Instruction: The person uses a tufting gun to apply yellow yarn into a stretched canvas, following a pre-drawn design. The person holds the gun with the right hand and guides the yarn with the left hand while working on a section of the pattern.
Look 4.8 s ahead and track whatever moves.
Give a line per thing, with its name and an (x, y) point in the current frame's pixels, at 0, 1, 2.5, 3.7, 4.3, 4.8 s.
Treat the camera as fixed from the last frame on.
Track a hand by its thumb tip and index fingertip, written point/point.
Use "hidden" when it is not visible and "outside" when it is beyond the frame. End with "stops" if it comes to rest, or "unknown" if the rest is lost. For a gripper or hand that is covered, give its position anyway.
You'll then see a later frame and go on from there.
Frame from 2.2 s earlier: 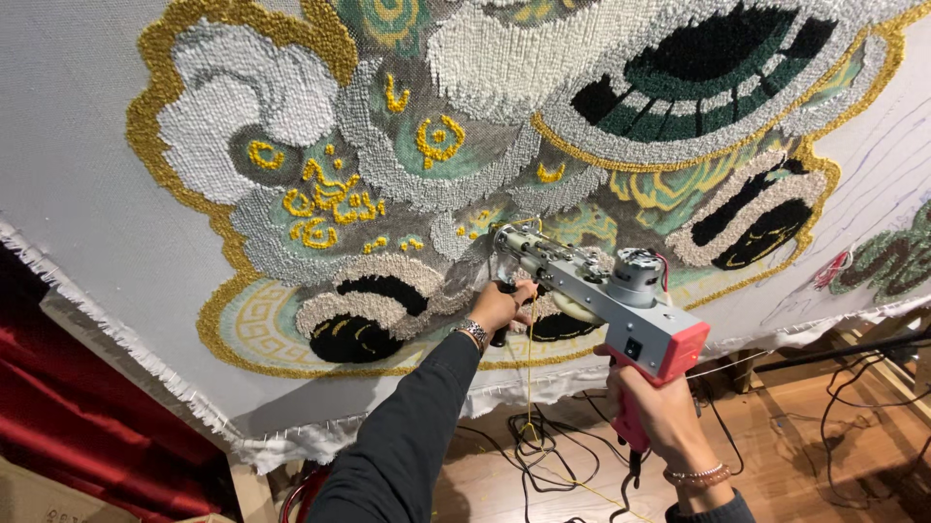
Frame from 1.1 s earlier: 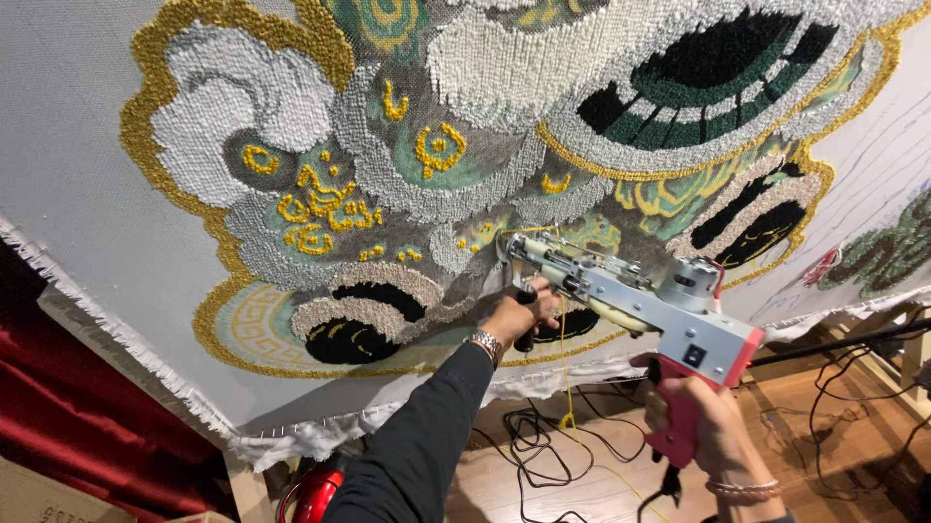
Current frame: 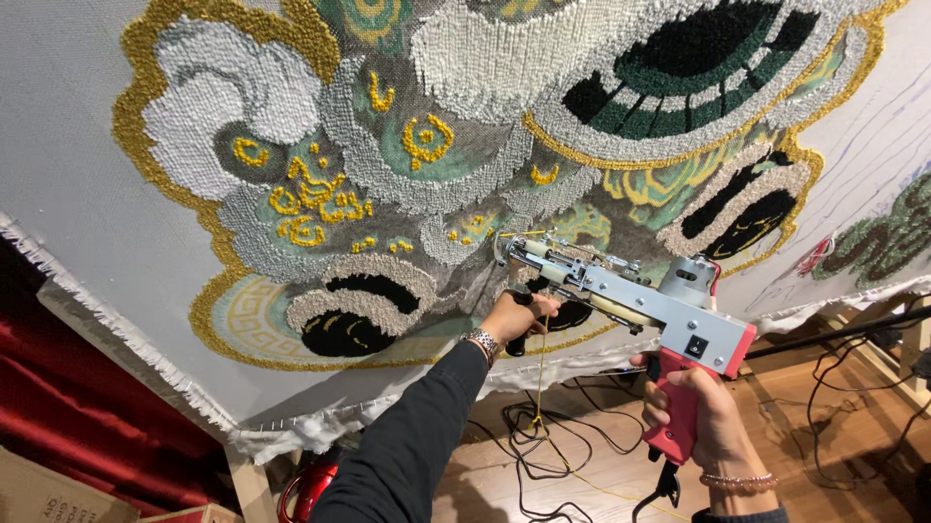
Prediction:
pink and silver tufting gun: (647, 308) (592, 303) (667, 313) (660, 321) stops
yellow yarn strand: (543, 360) (527, 352) (567, 360) (570, 359) (566, 361) (561, 362)
left hand: (554, 302)/(554, 308) (517, 281)/(515, 284) (573, 301)/(573, 302) (488, 241)/(479, 237) (495, 246)/(488, 246) (488, 247)/(489, 212)
right hand: (675, 375)/(646, 357) (586, 364)/(575, 352) (706, 383)/(658, 370) (692, 408)/(649, 383) (691, 413)/(647, 388) (683, 418)/(642, 393)

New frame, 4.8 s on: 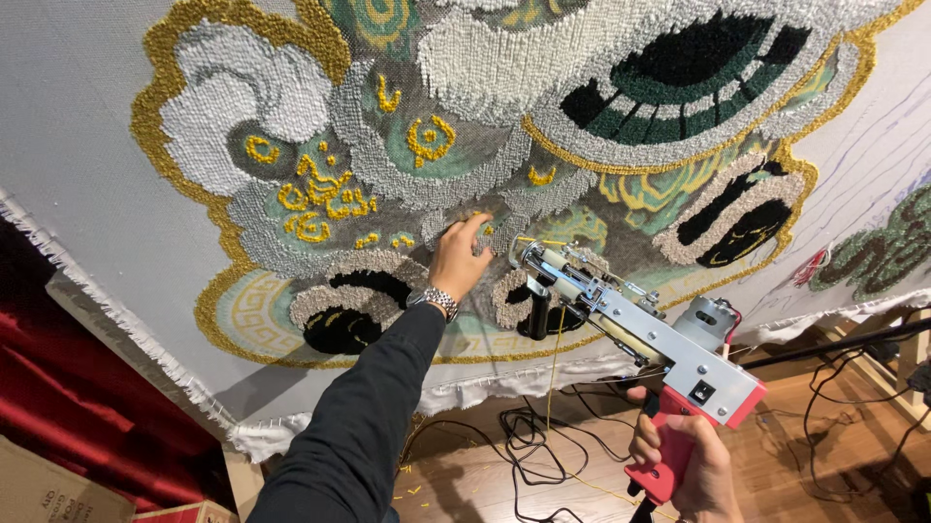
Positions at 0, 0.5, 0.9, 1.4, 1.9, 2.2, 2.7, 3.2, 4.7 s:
pink and silver tufting gun: (650, 331) (630, 321) (645, 324) (662, 327) (658, 322) (652, 319) (641, 311) (609, 310) (597, 313)
yellow yarn strand: (556, 363) (545, 362) (539, 362) (549, 373) (540, 374) (533, 374) (532, 367) (528, 362) (523, 365)
left hand: (486, 249)/(488, 216) (483, 247)/(488, 217) (491, 263)/(485, 241) (556, 309)/(555, 289) (558, 318)/(552, 327) (555, 319)/(544, 328) (552, 311)/(538, 315) (538, 295)/(534, 300) (523, 282)/(514, 297)
right hand: (674, 420)/(635, 395) (656, 405)/(617, 382) (679, 410)/(636, 389) (710, 408)/(655, 391) (697, 402)/(650, 384) (687, 399)/(645, 384) (673, 386)/(630, 373) (626, 385)/(604, 367) (592, 380)/(583, 376)

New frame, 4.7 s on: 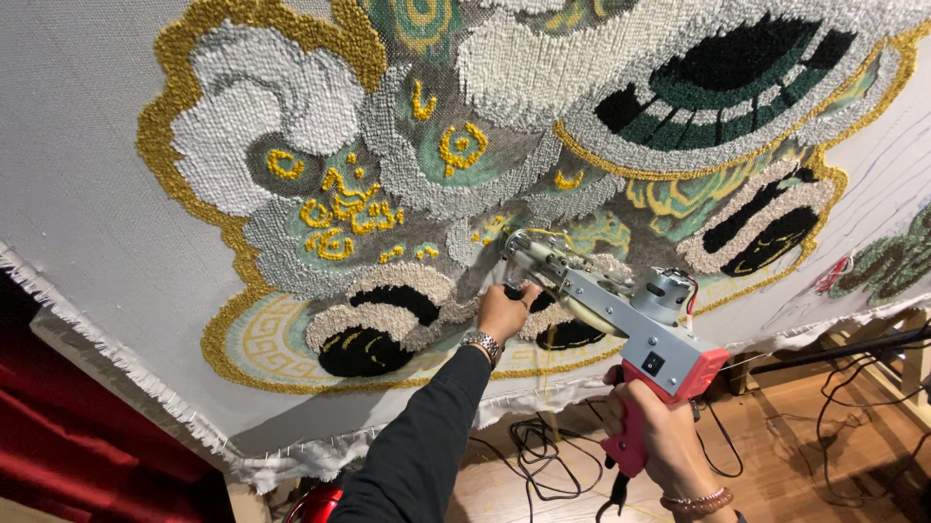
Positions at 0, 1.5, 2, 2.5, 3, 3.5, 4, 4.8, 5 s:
pink and silver tufting gun: (618, 317) (700, 305) (672, 304) (667, 241) (525, 291) (543, 347) (535, 349) (605, 307) (622, 305)
yellow yarn strand: (540, 370) (585, 354) (566, 368) (591, 331) (692, 381) (827, 301) (730, 176) (501, 418) (522, 432)
left hand: (538, 286)/(528, 301) (587, 296)/(589, 289) (555, 316)/(562, 313) (538, 279)/(545, 276) (435, 325)/(439, 330) (462, 371)/(462, 381) (446, 371)/(443, 378) (496, 339)/(499, 337) (515, 339)/(518, 348)
right hand: (621, 386)/(610, 382) (746, 384)/(694, 364) (763, 356)/(702, 334) (602, 387)/(625, 390) (649, 283)/(673, 293) (713, 95)/(727, 112) (737, 99)/(731, 98) (711, 339)/(645, 350) (695, 324)/(668, 348)

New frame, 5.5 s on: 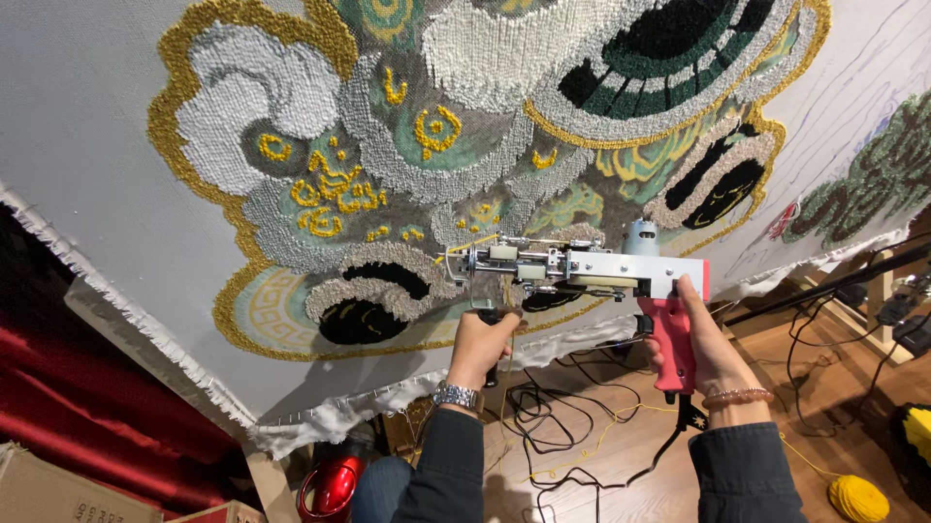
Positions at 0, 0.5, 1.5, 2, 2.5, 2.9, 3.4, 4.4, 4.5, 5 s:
pink and silver tufting gun: (608, 270) (612, 270) (647, 289) (637, 284) (628, 277) (601, 265) (575, 272) (572, 267) (572, 267) (584, 265)
yellow yarn strand: (506, 392) (504, 388) (534, 362) (526, 356) (523, 352) (514, 341) (498, 337) (508, 334) (510, 334) (521, 333)
left hand: (514, 316)/(512, 330) (514, 316)/(509, 334) (547, 293)/(526, 306) (537, 289)/(510, 310) (529, 282)/(502, 299) (506, 269)/(495, 285) (487, 257)/(474, 278) (482, 251)/(470, 267) (482, 252)/(471, 268) (489, 253)/(478, 268)
right hand: (683, 280)/(649, 310) (709, 279)/(650, 312) (662, 336)/(656, 332) (650, 329)/(646, 328) (641, 322)/(638, 326) (612, 313)/(620, 320) (591, 315)/(596, 282) (581, 319)/(588, 319) (585, 323)/(582, 323) (592, 317)/(584, 315)

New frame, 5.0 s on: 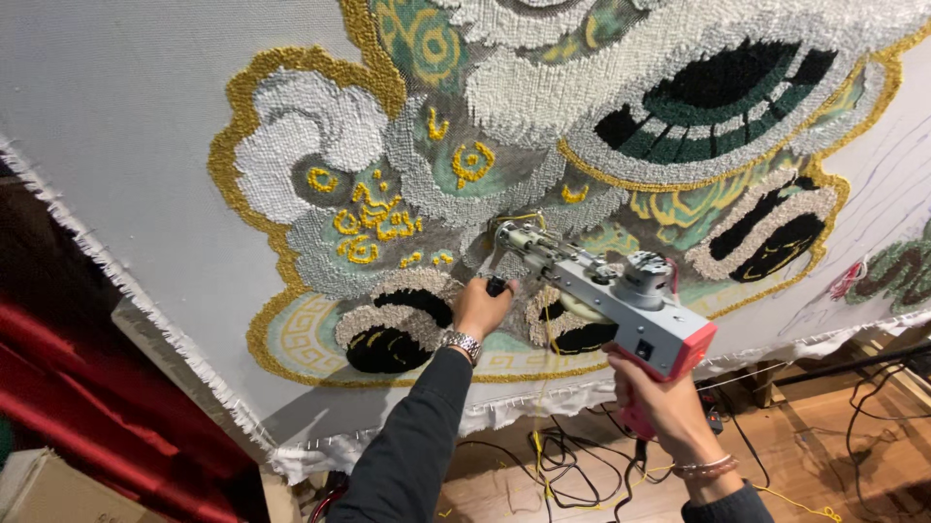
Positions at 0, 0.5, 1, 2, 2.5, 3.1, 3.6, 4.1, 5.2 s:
pink and silver tufting gun: (611, 307) (669, 315) (663, 323) (612, 304) (605, 302) (613, 302) (676, 314) (696, 317) (689, 328)
yellow yarn strand: (543, 370) (540, 382) (548, 384) (527, 372) (531, 368) (536, 368) (543, 381) (579, 351) (575, 361)
left hand: (515, 287)/(504, 301) (562, 304)/(568, 307) (558, 314)/(564, 316) (544, 292)/(538, 293) (543, 289)/(542, 283) (547, 288)/(537, 281) (572, 303)/(571, 310) (541, 267)/(529, 281) (511, 260)/(496, 263)
right hand: (615, 360)/(608, 358) (688, 376)/(667, 370) (683, 382)/(663, 379) (622, 358)/(615, 350) (619, 350)/(627, 334) (629, 359)/(631, 353) (707, 378)/(680, 367) (721, 389)/(687, 375) (713, 402)/(683, 387)

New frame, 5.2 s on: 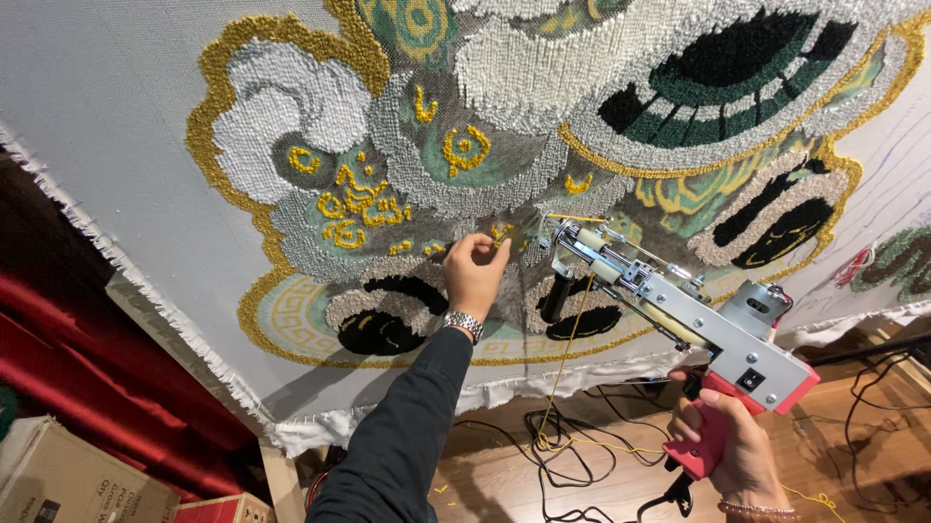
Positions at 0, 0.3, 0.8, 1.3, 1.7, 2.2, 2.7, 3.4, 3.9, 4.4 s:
pink and silver tufting gun: (687, 318) (687, 319) (683, 321) (671, 329) (659, 328) (658, 328) (650, 321) (616, 306) (605, 296) (610, 295)
yellow yarn strand: (567, 349) (568, 350) (564, 350) (554, 358) (546, 368) (540, 373) (534, 371) (527, 366) (522, 361) (532, 359)
left hand: (505, 244)/(490, 247) (497, 240)/(493, 243) (506, 251)/(494, 253) (513, 264)/(506, 279) (556, 312)/(553, 303) (561, 314)/(561, 315) (556, 314)/(552, 317) (544, 289)/(543, 289) (529, 276)/(526, 281) (523, 277)/(508, 292)
right hand: (707, 395)/(677, 379) (707, 394)/(680, 385) (702, 400)/(671, 382) (691, 405)/(661, 390) (680, 404)/(648, 391) (675, 400)/(644, 391) (669, 390)/(637, 384) (620, 373)/(605, 361) (600, 357)/(588, 351) (606, 358)/(587, 360)

